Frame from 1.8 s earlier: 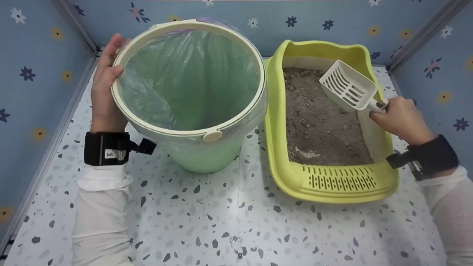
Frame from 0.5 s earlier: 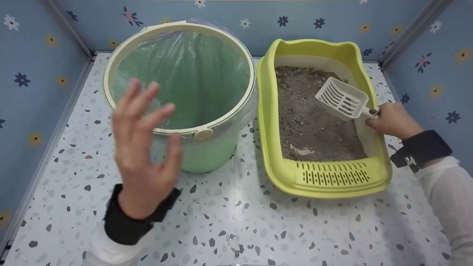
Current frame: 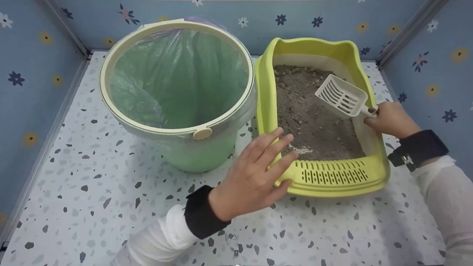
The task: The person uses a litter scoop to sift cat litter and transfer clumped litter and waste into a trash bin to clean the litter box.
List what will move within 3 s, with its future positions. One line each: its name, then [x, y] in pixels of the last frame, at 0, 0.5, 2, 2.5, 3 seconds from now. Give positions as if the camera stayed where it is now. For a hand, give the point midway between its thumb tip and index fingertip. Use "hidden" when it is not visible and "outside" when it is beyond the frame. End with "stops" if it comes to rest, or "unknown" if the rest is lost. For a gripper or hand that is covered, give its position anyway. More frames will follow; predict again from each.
white slotted litter scoop: [344, 97] [344, 97] [345, 82] [345, 80] hidden
left hand: [289, 163] [321, 172] [331, 176] [331, 175] unknown
right hand: [367, 117] [366, 117] [369, 98] [368, 97] unknown

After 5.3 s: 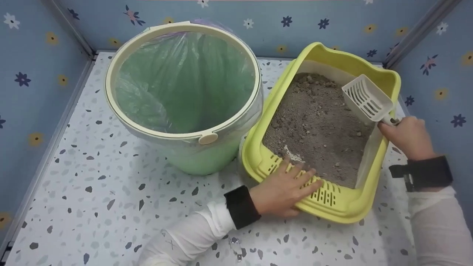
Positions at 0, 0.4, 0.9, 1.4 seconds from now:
white slotted litter scoop: [369, 100] [374, 85] [377, 83] hidden
left hand: [308, 194] [331, 202] [331, 196] unknown
right hand: [382, 125] [387, 109] [386, 111] unknown

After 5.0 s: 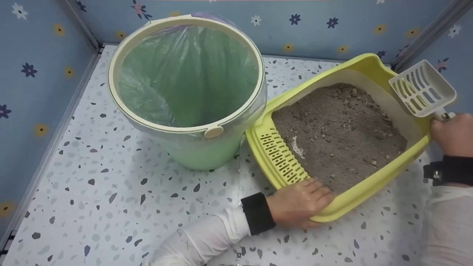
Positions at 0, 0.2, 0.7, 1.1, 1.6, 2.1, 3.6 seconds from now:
white slotted litter scoop: [424, 91] [426, 90] [427, 89] [427, 88] [427, 88] [425, 87] [421, 102]
yellow-green litter box: [338, 136] [339, 135] [340, 132] [338, 130] [338, 128] [336, 126] [352, 135]
left hand: [326, 205] [324, 205] [321, 206] [320, 206] [318, 207] [321, 207] [337, 218]
right hand: [437, 122] [436, 123] [435, 124] [432, 125] [433, 126] [432, 126] [430, 132]

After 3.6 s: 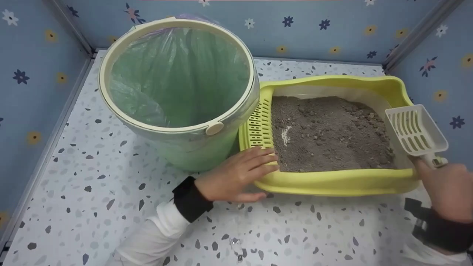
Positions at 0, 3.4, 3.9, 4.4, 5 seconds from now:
white slotted litter scoop: [418, 133] hidden [361, 117] [361, 110] [348, 109]
bunch of gray litter clumps: hidden hidden [359, 113] [360, 105] [342, 103]
left hand: [267, 179] [117, 46] stops

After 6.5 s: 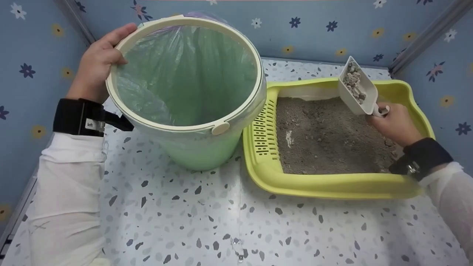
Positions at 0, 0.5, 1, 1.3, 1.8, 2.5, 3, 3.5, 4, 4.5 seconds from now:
white slotted litter scoop: [359, 89] [363, 83] [350, 93] [346, 102] [343, 108] [339, 108] [339, 121] [339, 122] [338, 109] [336, 103]
bunch of gray litter clumps: [355, 83] [362, 81] [351, 94] [345, 102] [342, 108] [337, 108] [337, 107] [337, 106] [337, 104] [335, 100]
right hand: [362, 114] [362, 110] [369, 111] [369, 112] [368, 114] [356, 126] [355, 138] [354, 137] [361, 117] [361, 109]

